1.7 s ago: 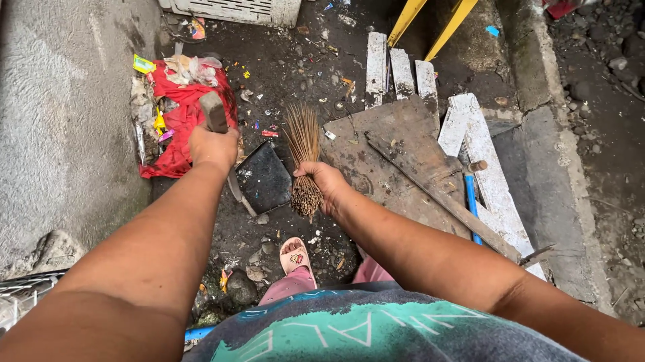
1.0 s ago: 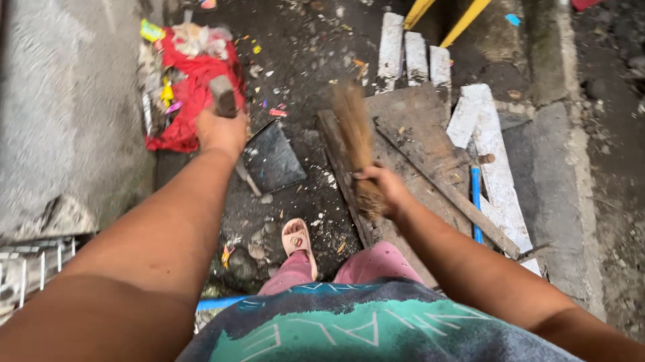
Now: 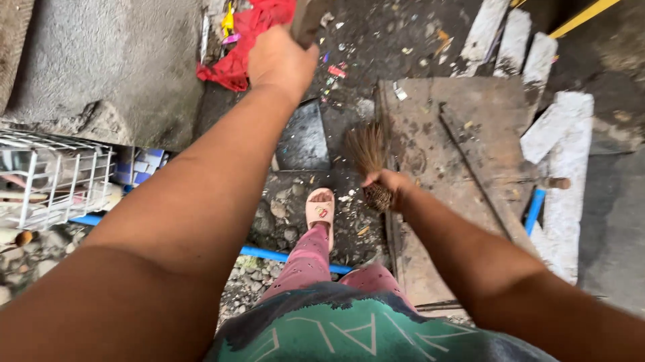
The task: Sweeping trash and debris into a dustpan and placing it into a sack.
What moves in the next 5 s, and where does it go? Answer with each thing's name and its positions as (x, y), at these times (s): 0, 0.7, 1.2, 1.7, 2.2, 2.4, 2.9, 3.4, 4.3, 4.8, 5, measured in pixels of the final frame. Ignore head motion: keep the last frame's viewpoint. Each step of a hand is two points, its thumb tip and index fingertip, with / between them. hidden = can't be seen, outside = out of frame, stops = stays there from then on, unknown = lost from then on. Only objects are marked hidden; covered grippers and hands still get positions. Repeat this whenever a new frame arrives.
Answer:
brown stick broom: (371, 164) (348, 140) (358, 138) (354, 155) (352, 132) (383, 141) (355, 142) (343, 129) (336, 138) (344, 131) (356, 140)
black dustpan with wooden handle: (300, 139) (304, 127) (300, 131) (301, 131) (311, 130) (315, 121) (309, 119) (310, 126) (298, 130) (302, 127) (306, 124)
left hand: (312, 43)/(300, 39) (302, 29)/(290, 25) (301, 31)/(286, 24) (295, 33)/(285, 29) (284, 36)/(273, 36) (274, 27)/(260, 36) (269, 37)/(253, 41) (276, 38)/(260, 40) (268, 38)/(252, 40) (270, 39)/(251, 40) (275, 36)/(257, 35)
right hand: (366, 184)/(362, 188) (339, 168)/(340, 167) (338, 143)/(338, 145) (334, 171)/(335, 171) (349, 167)/(348, 163) (361, 160)/(361, 159) (365, 183)/(368, 169) (349, 183)/(352, 162) (345, 191)/(347, 172) (349, 171)/(353, 165) (360, 188)/(366, 168)

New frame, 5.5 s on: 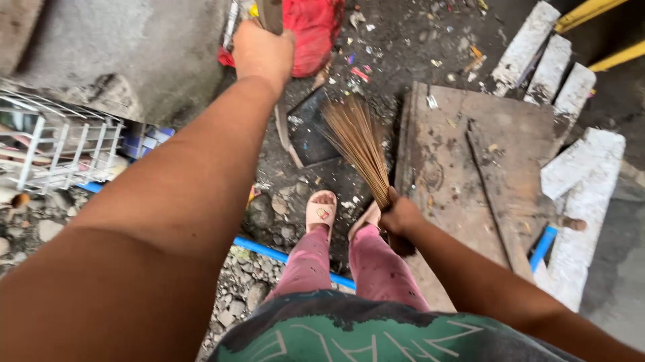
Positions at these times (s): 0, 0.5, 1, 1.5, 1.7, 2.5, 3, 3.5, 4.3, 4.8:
brown stick broom: (371, 166) (368, 139) (375, 167) (341, 171) (389, 161) (355, 188) (359, 131) (363, 143) (342, 107) (357, 117)
black dustpan with wooden handle: (309, 131) (318, 135) (315, 137) (305, 154) (313, 135) (307, 141) (299, 138) (308, 137) (302, 136) (297, 142)
left hand: (290, 33)/(275, 30) (288, 33)/(274, 27) (286, 35)/(268, 29) (288, 35)/(273, 32) (283, 35)/(267, 31) (286, 42)/(269, 38) (271, 41)/(257, 39) (279, 42)/(265, 38) (264, 46)/(259, 44) (259, 42)/(246, 41)
right hand: (380, 223)/(391, 195) (365, 184)/(374, 166) (367, 200)/(370, 195) (364, 240)/(366, 196) (383, 221)/(399, 189) (355, 234)/(353, 229) (331, 131)/(332, 133) (336, 172)/(339, 168) (337, 174)/(356, 139) (327, 111)/(330, 109)

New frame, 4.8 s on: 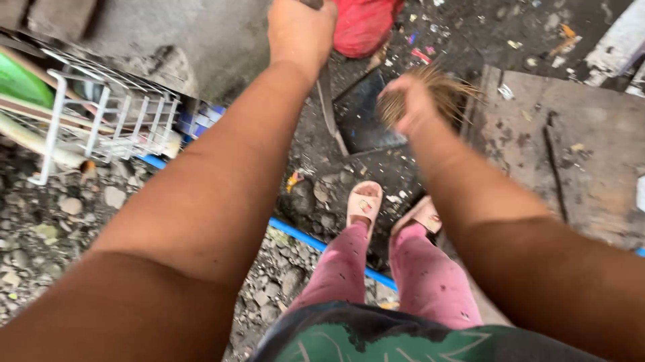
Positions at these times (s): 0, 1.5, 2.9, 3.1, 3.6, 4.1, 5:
brown stick broom: (425, 96) (441, 173) (489, 120) (546, 142) (514, 107) (453, 92) (375, 29)
black dustpan with wooden handle: (360, 118) (361, 113) (384, 104) (408, 97) (454, 70) (430, 83) (326, 72)
left hand: (331, 2)/(317, 2) (330, 12)/(319, 11) (366, 15)/(354, 14) outside outside outside outside/(212, 13)
right hand: (391, 87)/(394, 85) (403, 222)/(428, 206) (468, 167)/(480, 157) (494, 161)/(497, 163) (503, 178)/(522, 147) (480, 161)/(483, 114) (402, 91)/(394, 69)

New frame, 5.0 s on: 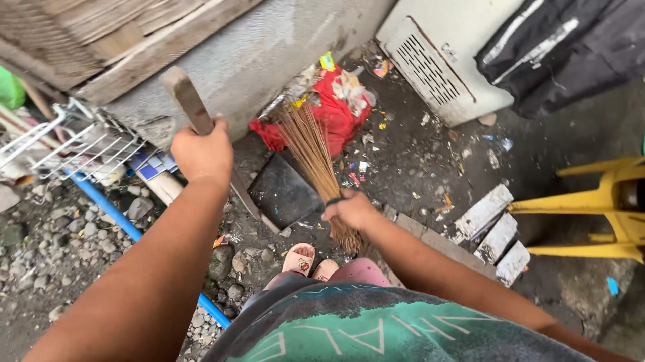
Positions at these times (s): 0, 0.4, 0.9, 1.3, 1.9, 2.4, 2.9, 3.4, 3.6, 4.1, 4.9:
brown stick broom: (321, 171) (303, 173) (300, 175) (298, 176) (327, 156) (322, 158) (318, 162) (352, 179) (392, 206) (304, 232) (304, 222)
black dustpan with wooden handle: (279, 191) (270, 191) (256, 193) (258, 196) (264, 173) (271, 178) (272, 180) (280, 185) (278, 196) (278, 212) (279, 212)
left hand: (223, 118)/(217, 127) (255, 129)/(246, 134) (232, 128)/(225, 131) (241, 130)/(233, 135) (242, 91)/(232, 94) (261, 103)/(253, 102) (262, 107)/(255, 106) (289, 129)/(284, 127) (301, 141)/(297, 131) (319, 151)/(313, 147) (312, 156)/(302, 150)
right hand: (325, 217)/(325, 198) (310, 208)/(311, 198) (309, 210)/(309, 201) (307, 212)/(309, 202) (327, 188)/(328, 176) (322, 194)/(323, 185) (315, 199)/(319, 186) (367, 231)/(376, 202) (398, 254)/(408, 231) (320, 275)/(323, 250) (317, 260)/(314, 241)

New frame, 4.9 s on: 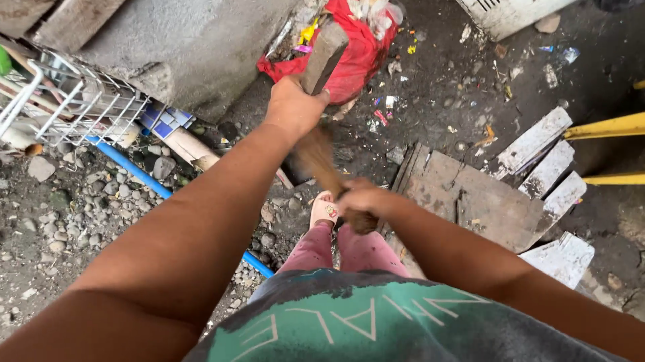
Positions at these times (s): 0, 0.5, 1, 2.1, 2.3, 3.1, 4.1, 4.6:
brown stick broom: (326, 173) (349, 198) (360, 214) (464, 165) (487, 150) (549, 159) (552, 132) (529, 110)
black dustpan with wooden handle: (295, 166) (302, 153) (327, 178) (408, 151) (443, 123) (511, 69) (523, 59) (521, 55)
left hand: (326, 95)/(315, 89) (306, 118)/(301, 121) (332, 126)/(330, 131) (415, 77)/(407, 86) (461, 50)/(448, 60) (571, 3)/outside (560, 8)/(556, 10) outside
right hand: (343, 213)/(339, 191) (388, 246)/(375, 208) (363, 252)/(364, 238) (461, 202)/(463, 186) (482, 188)/(480, 177) (529, 174)/(523, 175) (544, 182)/(545, 170) (567, 156)/(549, 145)

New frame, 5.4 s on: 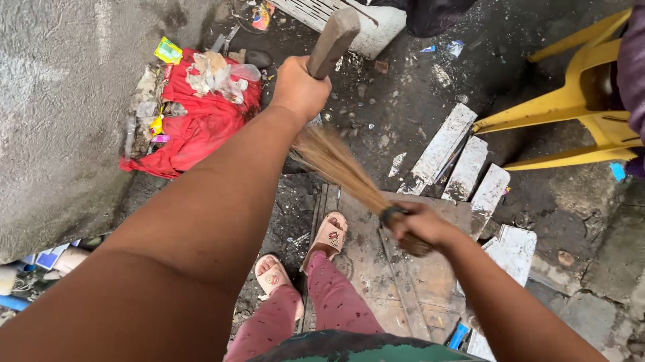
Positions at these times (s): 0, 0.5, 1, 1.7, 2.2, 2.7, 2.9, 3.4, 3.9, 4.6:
brown stick broom: (357, 183) (357, 179) (346, 208) (331, 218) (322, 149) (268, 229) (300, 225) (234, 291) (236, 261) (251, 280)
black dustpan with wooden handle: (299, 151) (300, 167) (267, 213) (259, 223) (194, 279) (145, 333) (134, 327) (127, 326) (138, 331) (135, 330)
left hand: (326, 77)/(325, 77) (311, 99)/(309, 96) (243, 154)/(236, 151) (243, 147)/(238, 146) (152, 285)/(155, 292) (97, 333)/(101, 334) (81, 315)/(83, 316) (86, 292)/(87, 290) (93, 292)/(93, 285) (98, 289)/(98, 281)
right hand: (397, 236)/(387, 210) (368, 217)/(367, 208) (378, 265)/(379, 225) (385, 260)/(366, 217) (355, 193)/(358, 157) (314, 264)/(306, 225) (341, 273)/(335, 232) (286, 334)/(278, 300) (268, 288)/(265, 268) (292, 323)/(290, 288)

